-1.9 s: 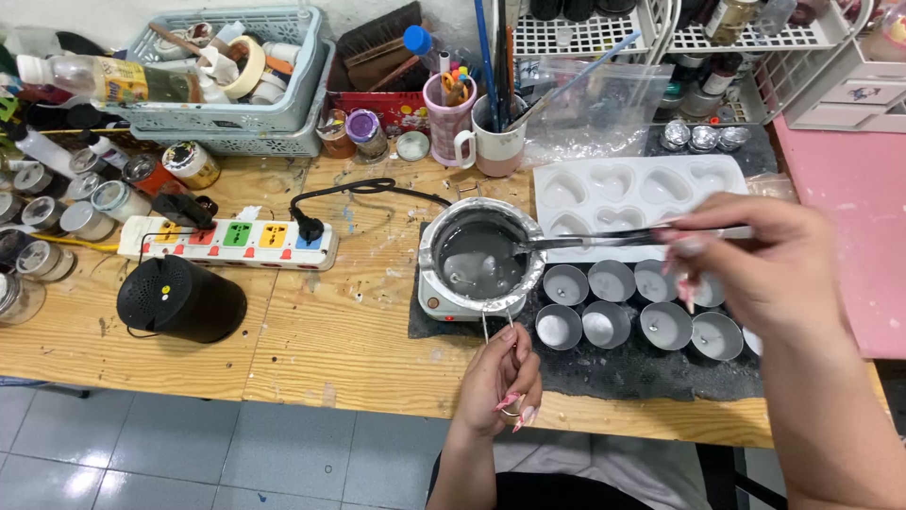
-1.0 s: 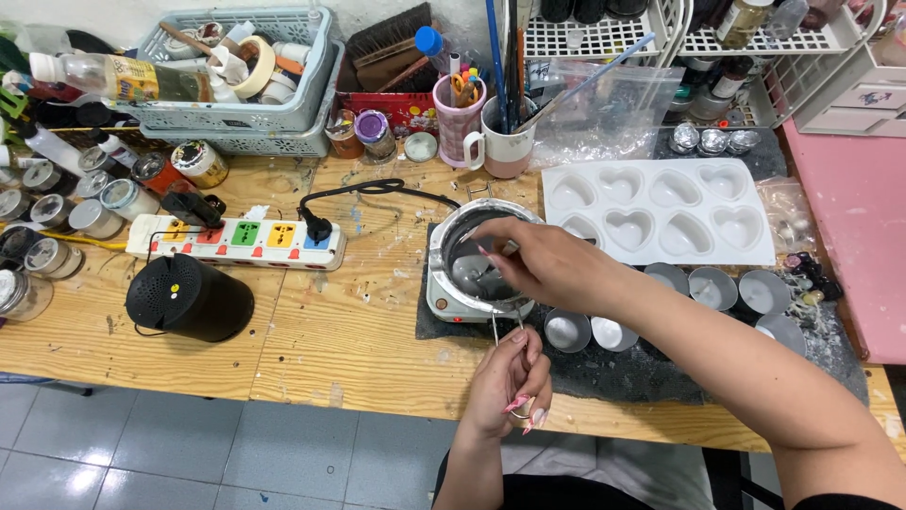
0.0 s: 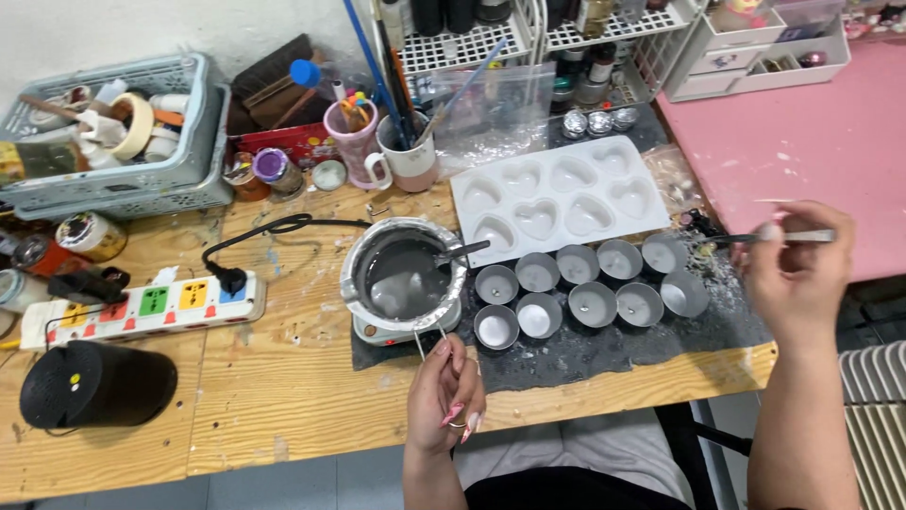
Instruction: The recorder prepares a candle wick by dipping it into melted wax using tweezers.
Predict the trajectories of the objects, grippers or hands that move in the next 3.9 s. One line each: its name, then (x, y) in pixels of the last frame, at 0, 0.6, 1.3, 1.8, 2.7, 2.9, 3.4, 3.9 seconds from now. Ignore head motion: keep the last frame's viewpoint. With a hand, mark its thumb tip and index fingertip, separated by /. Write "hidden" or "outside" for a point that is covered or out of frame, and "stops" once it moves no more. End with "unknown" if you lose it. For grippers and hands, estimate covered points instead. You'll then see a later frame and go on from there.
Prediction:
metal tweezers: (772, 237) (759, 240) (719, 229) stops
metal spoon: (462, 252) (462, 252) (462, 252) (454, 263) (453, 268) (452, 254) (465, 278) (452, 280)
right hand: (768, 234)/(789, 221) (750, 243)/(754, 237) (749, 234)/(764, 223) (466, 272)/(453, 254) (498, 235)/(485, 244) (497, 233)/(486, 237) (476, 276)/(473, 272) (497, 255)/(488, 260)

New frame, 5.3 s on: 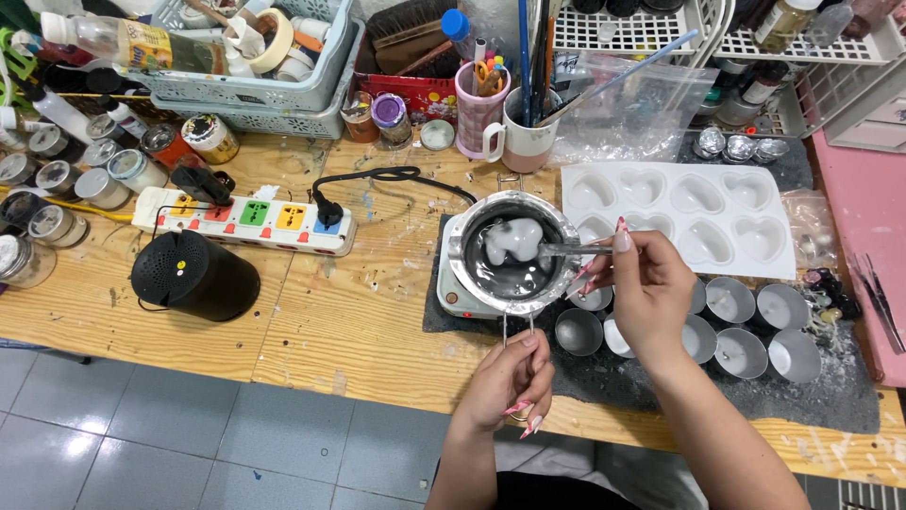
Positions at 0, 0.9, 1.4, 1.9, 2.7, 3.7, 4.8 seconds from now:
metal spoon: (563, 251) (573, 287) (559, 250) (554, 228) (572, 275) (549, 266) (536, 287)
right hand: (621, 240)/(604, 244) (604, 305)/(617, 300) (598, 237)/(586, 241) (625, 222)/(613, 224) (607, 268)/(603, 268) (569, 292)/(575, 281) (541, 297)/(537, 281)

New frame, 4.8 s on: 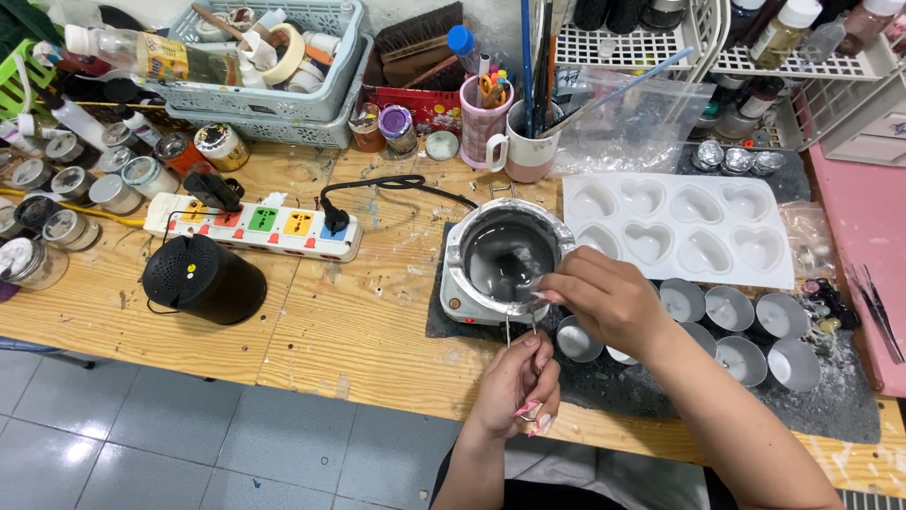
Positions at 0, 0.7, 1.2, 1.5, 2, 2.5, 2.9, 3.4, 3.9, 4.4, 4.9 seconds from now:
metal spoon: (539, 288) (566, 256) (562, 267) (561, 257) (571, 271) (554, 270) (572, 270) (576, 266) (576, 259) (578, 279) (574, 290)
small candle wick with metal tab: hidden hidden hidden hidden hidden (499, 291) (523, 291) (521, 286) (523, 287) (509, 277) (514, 296)
right hand: (544, 297)/(541, 281) (591, 262)/(585, 263) (622, 242)/(594, 258) (641, 236)/(611, 248) (600, 268)/(587, 271) (620, 242)/(594, 258) (635, 228)/(611, 250) (651, 213)/(623, 240) (664, 214)/(632, 236) (666, 258)/(633, 271) (669, 287)/(637, 291)

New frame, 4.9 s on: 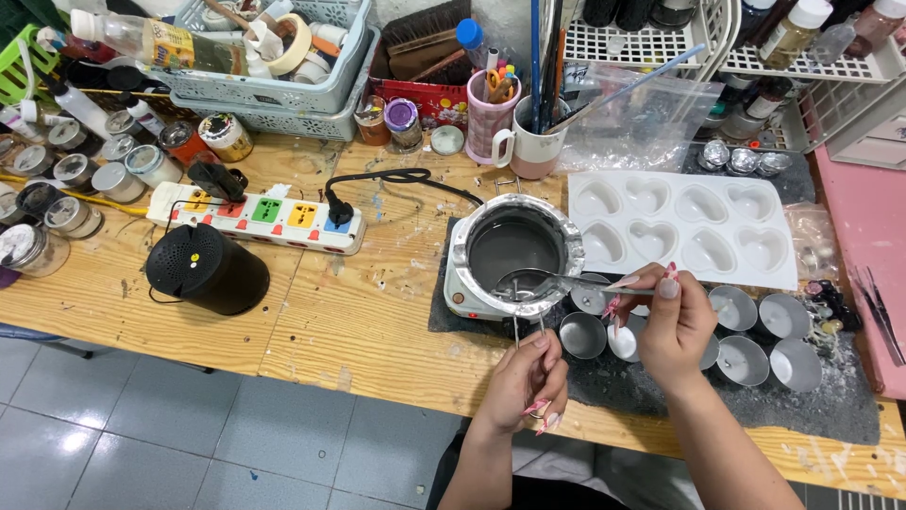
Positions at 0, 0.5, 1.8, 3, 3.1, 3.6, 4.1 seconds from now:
metal spoon: (573, 285) (564, 296) (559, 320) (570, 280) (570, 280) (567, 280) (559, 275)
right hand: (668, 283)/(636, 288) (654, 322)/(622, 311) (604, 365)/(597, 341) (658, 250)/(625, 265) (658, 254)/(625, 269) (647, 256)/(617, 271) (642, 236)/(613, 257)

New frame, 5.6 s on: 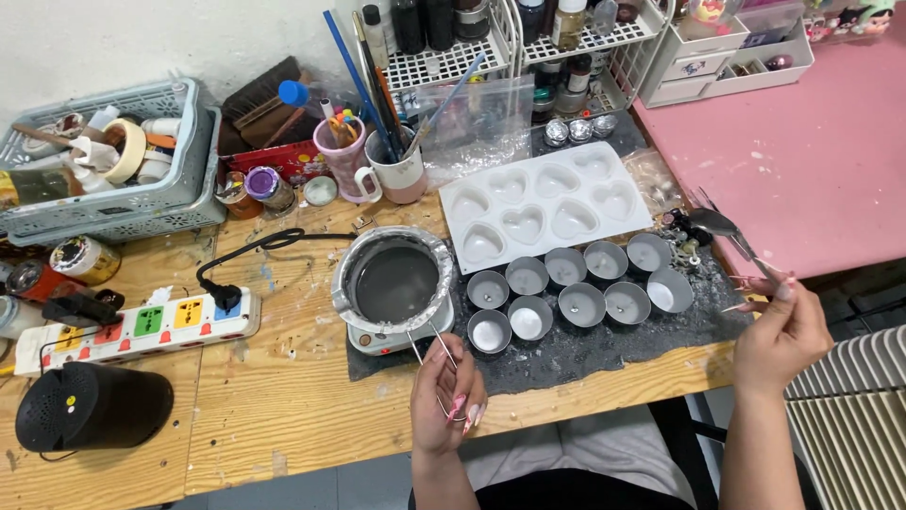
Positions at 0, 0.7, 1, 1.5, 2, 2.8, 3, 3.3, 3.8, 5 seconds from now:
metal tweezers: (725, 227) (725, 227) (725, 227) (725, 227) (725, 227) (725, 227) (714, 220) (717, 219) (538, 304) (445, 318)
metal spoon: (739, 244) (440, 285) (450, 276) (434, 268) (422, 266) (440, 269) stops
left hand: (435, 349)/(455, 355) (446, 350)/(462, 364) (442, 347)/(461, 364) (441, 350)/(461, 367) (442, 350)/(460, 366) (447, 358)/(466, 339) stops
right hand: (783, 286)/(766, 278) (460, 283)/(448, 269) (465, 254)/(460, 264) (488, 230)/(473, 244) (459, 267)/(455, 266) (718, 230)/(761, 217) (733, 240)/(750, 243) (733, 234)/(738, 232) (567, 313)/(548, 290) (480, 307)/(491, 285)

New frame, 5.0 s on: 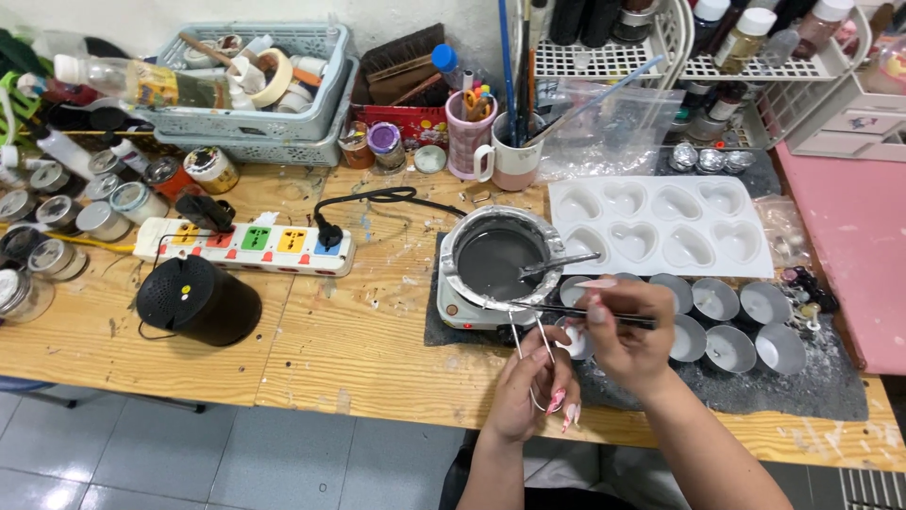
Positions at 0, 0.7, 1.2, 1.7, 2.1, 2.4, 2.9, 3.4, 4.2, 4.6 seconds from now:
metal tweezers: (580, 312) (545, 322) (568, 296) (743, 288) outside outside (878, 306) (847, 304) stops
metal spoon: (558, 264) (558, 264) (558, 264) (558, 264) (558, 264) (558, 264) (558, 264) (558, 264) (544, 262) (528, 265)
small candle wick with metal tab: (512, 303) (484, 298) (513, 267) (638, 277) (823, 296) hidden hidden hidden hidden hidden
right hand: (591, 311)/(611, 292) (534, 331)/(529, 305) (561, 297)/(573, 282) (766, 274)/(775, 263) outside outside (876, 324)/(890, 320) (662, 301)/(663, 251) (570, 267)/(557, 261) (592, 248)/(569, 253)

